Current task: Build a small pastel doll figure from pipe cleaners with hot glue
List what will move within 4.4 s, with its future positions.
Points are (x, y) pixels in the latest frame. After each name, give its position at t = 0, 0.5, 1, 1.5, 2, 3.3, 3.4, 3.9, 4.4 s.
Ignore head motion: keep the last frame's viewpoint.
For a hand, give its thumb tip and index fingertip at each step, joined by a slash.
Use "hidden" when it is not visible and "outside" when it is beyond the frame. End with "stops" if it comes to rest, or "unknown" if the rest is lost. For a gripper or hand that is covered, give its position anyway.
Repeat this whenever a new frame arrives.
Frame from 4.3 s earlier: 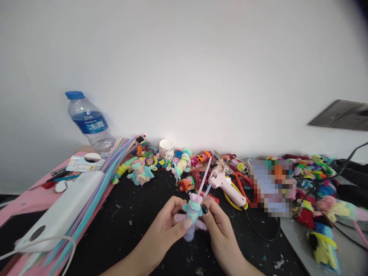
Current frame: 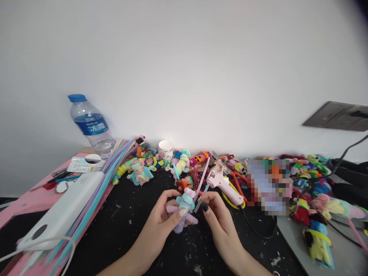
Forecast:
pastel pipe cleaner doll: (183, 209) (188, 217) (189, 222) (186, 213) (188, 214) (192, 232) (191, 234) (191, 231) (193, 223)
left hand: (185, 207)/(182, 197) (191, 215)/(189, 213) (195, 228)/(188, 218) (190, 213)/(184, 211) (182, 206)/(184, 217) (191, 215)/(185, 231) (190, 215)/(183, 231) (189, 212)/(183, 228) (197, 230)/(193, 222)
right hand: (205, 205)/(201, 203) (200, 211)/(196, 219) (198, 217)/(196, 228) (190, 222)/(191, 213) (192, 221)/(192, 213) (201, 217)/(197, 226) (199, 217)/(199, 232) (198, 215)/(201, 230) (201, 209)/(203, 223)

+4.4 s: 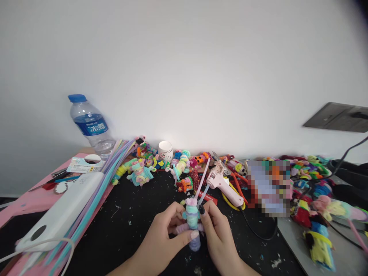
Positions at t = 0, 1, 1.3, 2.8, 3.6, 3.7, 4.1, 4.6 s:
pastel pipe cleaner doll: (193, 224) (175, 191) (167, 183) (188, 221) (188, 222) (188, 222) (190, 223) (185, 210)
left hand: (197, 232)/(193, 223) (178, 201)/(173, 189) (170, 192)/(163, 182) (192, 227)/(191, 223) (193, 228)/(191, 226) (194, 227)/(191, 226) (194, 225)/(190, 227) (189, 216)/(189, 215)
right hand: (201, 210)/(203, 224) (206, 198)/(202, 204) (207, 198)/(203, 201) (199, 214)/(199, 226) (198, 215)/(193, 227) (198, 215)/(193, 225) (198, 216)/(188, 216) (201, 212)/(197, 220)

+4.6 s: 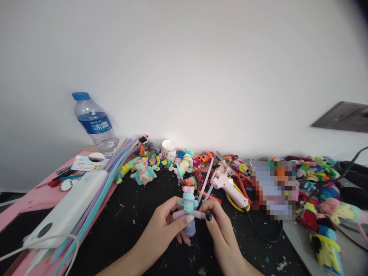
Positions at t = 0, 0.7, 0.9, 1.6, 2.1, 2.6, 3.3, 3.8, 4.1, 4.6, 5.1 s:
pastel pipe cleaner doll: (189, 211) (202, 201) (202, 199) (161, 178) (162, 176) (169, 180) (163, 178) (172, 184) stops
small yellow-green pipe cleaner piece: (186, 203) (186, 203) (186, 203) (186, 203) (186, 203) (192, 197) (168, 230) (189, 204) (187, 206) (185, 207) hidden
left hand: (194, 217)/(193, 215) (178, 196)/(178, 216) (176, 194)/(175, 213) (172, 188)/(169, 183) (171, 187)/(169, 181) (175, 191)/(175, 182) (170, 188)/(169, 181) (171, 195)/(167, 178) (178, 210)/(183, 204) (179, 209)/(185, 211) (180, 213)/(188, 222)
right hand: (206, 214)/(202, 221) (212, 203)/(207, 208) (212, 203)/(206, 205) (211, 206)/(209, 199) (197, 207)/(190, 201) (200, 202)/(192, 200) (173, 227)/(168, 225) (199, 207)/(189, 203) (197, 208)/(187, 204) (196, 209)/(189, 204) (195, 214)/(188, 214)

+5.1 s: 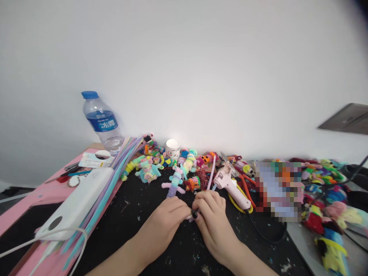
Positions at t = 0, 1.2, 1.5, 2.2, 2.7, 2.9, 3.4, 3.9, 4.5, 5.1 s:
pastel pipe cleaner doll: (175, 182) (175, 182) (176, 185) (177, 192) (183, 192) (186, 197) (185, 197) (185, 197) (187, 196) (187, 194)
small yellow-green pipe cleaner piece: hidden (196, 205) (193, 207) (193, 206) hidden hidden hidden (195, 216) hidden hidden
left hand: (185, 212)/(192, 220) (179, 190)/(180, 191) (182, 195)/(176, 198) (189, 202)/(183, 189) (190, 204)/(183, 201) (194, 209)/(185, 204) (194, 212)/(188, 205) (191, 208)/(183, 212) (197, 217)/(185, 211) (195, 212)/(184, 208)
right hand: (200, 213)/(193, 213) (204, 208)/(196, 207) (200, 211)/(194, 208) (199, 209)/(195, 213) (199, 207)/(196, 211) (201, 206)/(200, 215) (202, 207)/(200, 217) stops

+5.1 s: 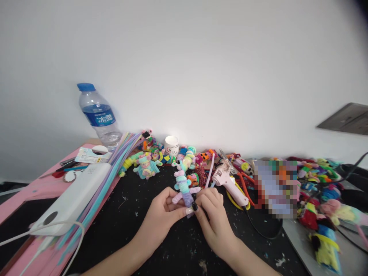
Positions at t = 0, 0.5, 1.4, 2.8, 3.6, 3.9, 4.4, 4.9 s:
pastel pipe cleaner doll: (185, 190) (183, 191) (166, 176) (169, 181) stops
pink hot glue gun: (227, 182) (227, 182) (225, 180) (212, 208) (213, 206) (213, 205) (224, 188) (229, 177)
small yellow-green pipe cleaner piece: hidden (193, 209) (185, 202) stops
left hand: (193, 208)/(182, 204) (190, 201)/(184, 201) (172, 183)/(168, 179) (175, 186)/(173, 178) stops
right hand: (198, 205)/(198, 214) (199, 204)/(197, 213) (228, 190)/(231, 177) (209, 216)/(214, 218) (211, 214)/(213, 215) (212, 213)/(214, 215) (223, 198)/(222, 187) (230, 185)/(235, 171)

